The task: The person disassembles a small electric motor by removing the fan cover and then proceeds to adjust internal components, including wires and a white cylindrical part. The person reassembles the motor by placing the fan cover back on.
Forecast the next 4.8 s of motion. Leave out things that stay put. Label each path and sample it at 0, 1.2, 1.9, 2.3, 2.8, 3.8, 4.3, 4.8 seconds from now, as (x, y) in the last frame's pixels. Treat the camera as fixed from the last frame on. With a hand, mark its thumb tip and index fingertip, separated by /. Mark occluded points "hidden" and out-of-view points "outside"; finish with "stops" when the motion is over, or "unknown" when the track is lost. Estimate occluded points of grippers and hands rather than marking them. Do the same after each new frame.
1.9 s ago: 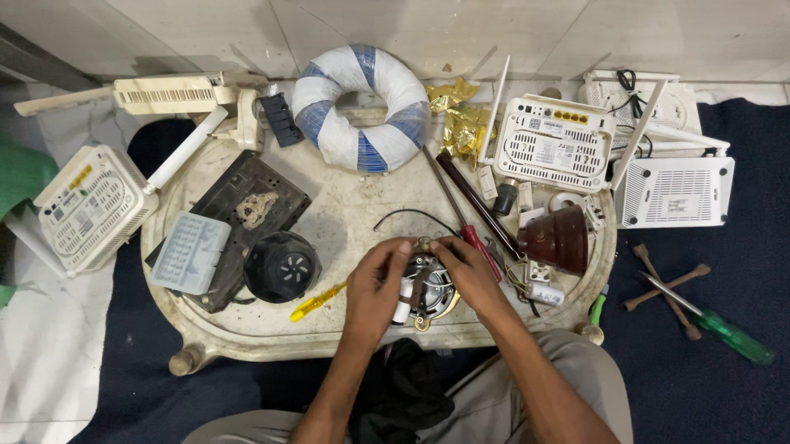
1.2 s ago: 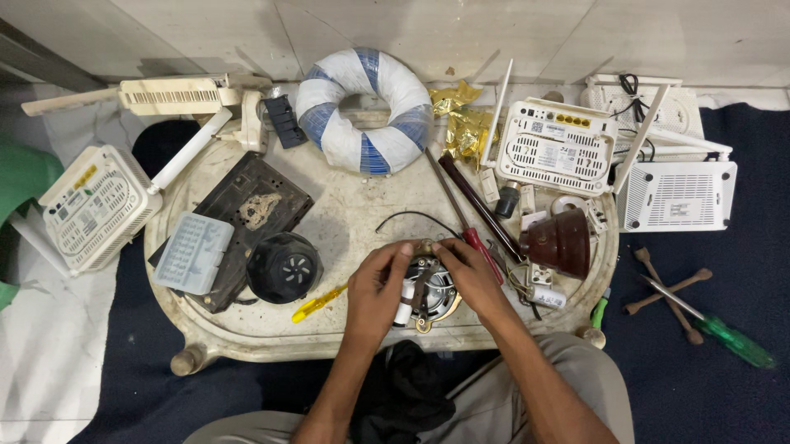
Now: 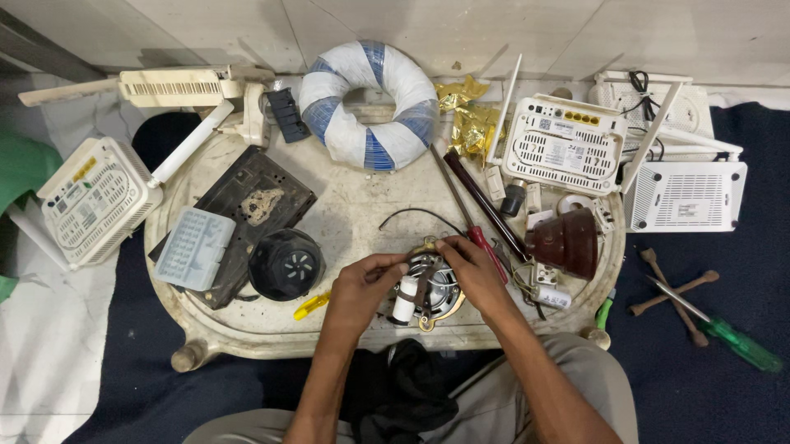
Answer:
left hand: (402, 269)/(403, 258) (441, 283)/(416, 266) (424, 279)/(404, 273) (424, 279)/(406, 272) (436, 275)/(415, 270) (394, 248)/(388, 255) (417, 258)/(419, 250) (421, 255)/(420, 252)
right hand: (440, 244)/(435, 248) (440, 244)/(435, 247) (436, 242)/(433, 258) (427, 250)/(429, 251) (429, 250)/(430, 253) (431, 258)/(429, 252) stops

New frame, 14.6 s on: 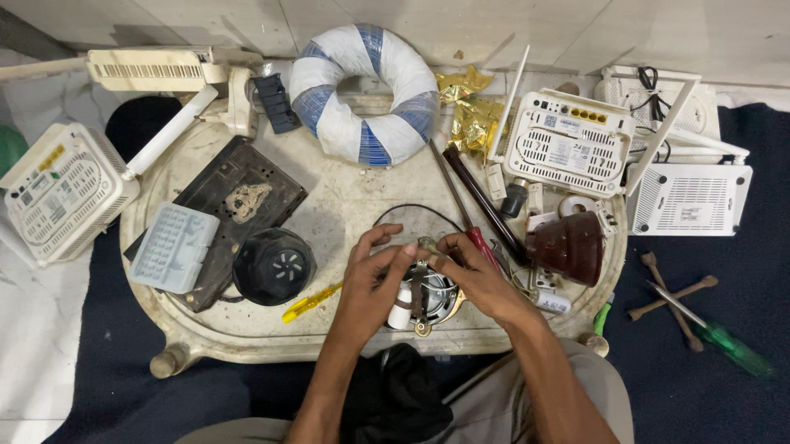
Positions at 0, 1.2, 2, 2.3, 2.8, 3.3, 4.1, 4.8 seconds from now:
left hand: (409, 251)/(419, 249) (411, 254)/(415, 250) (410, 252)/(417, 248) (412, 253)/(419, 249) (412, 254)/(418, 248) (417, 258)/(419, 250) (425, 267)/(416, 254) (427, 263)/(416, 258)

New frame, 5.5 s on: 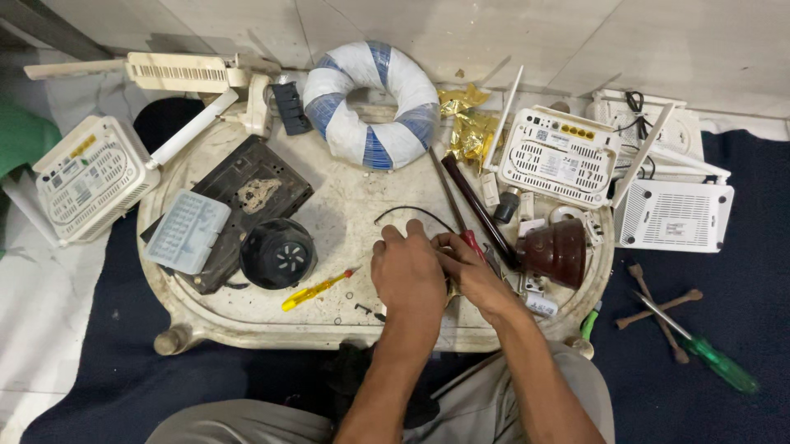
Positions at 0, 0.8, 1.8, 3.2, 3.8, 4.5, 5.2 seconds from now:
left hand: (426, 250)/(414, 238) (419, 253)/(400, 256) (426, 254)/(413, 245) (429, 249)/(422, 249) (430, 258)/(429, 248) (421, 319)/(413, 304) (423, 322)/(417, 305)
right hand: (434, 254)/(428, 252) (428, 252)/(427, 252) (432, 250)/(428, 249) (438, 263)/(431, 236) (436, 254)/(432, 248) (435, 263)/(446, 249) (446, 294)/(438, 301)

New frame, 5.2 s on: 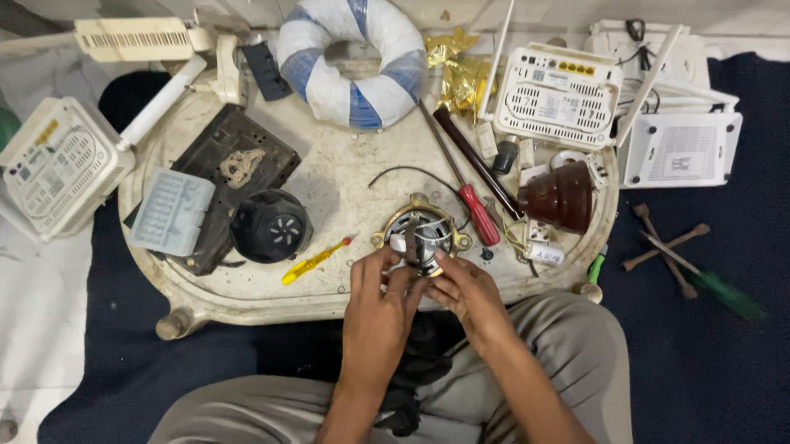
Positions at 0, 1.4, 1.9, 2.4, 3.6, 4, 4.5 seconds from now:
small electric motor with white capacitor and metal bracket: (420, 239) (421, 220) stops
left hand: (421, 285)/(413, 269) (413, 249)/(408, 237) (418, 247)/(409, 232) (414, 254)/(408, 238) stops
right hand: (443, 254)/(436, 262) (437, 240)/(422, 256) stops

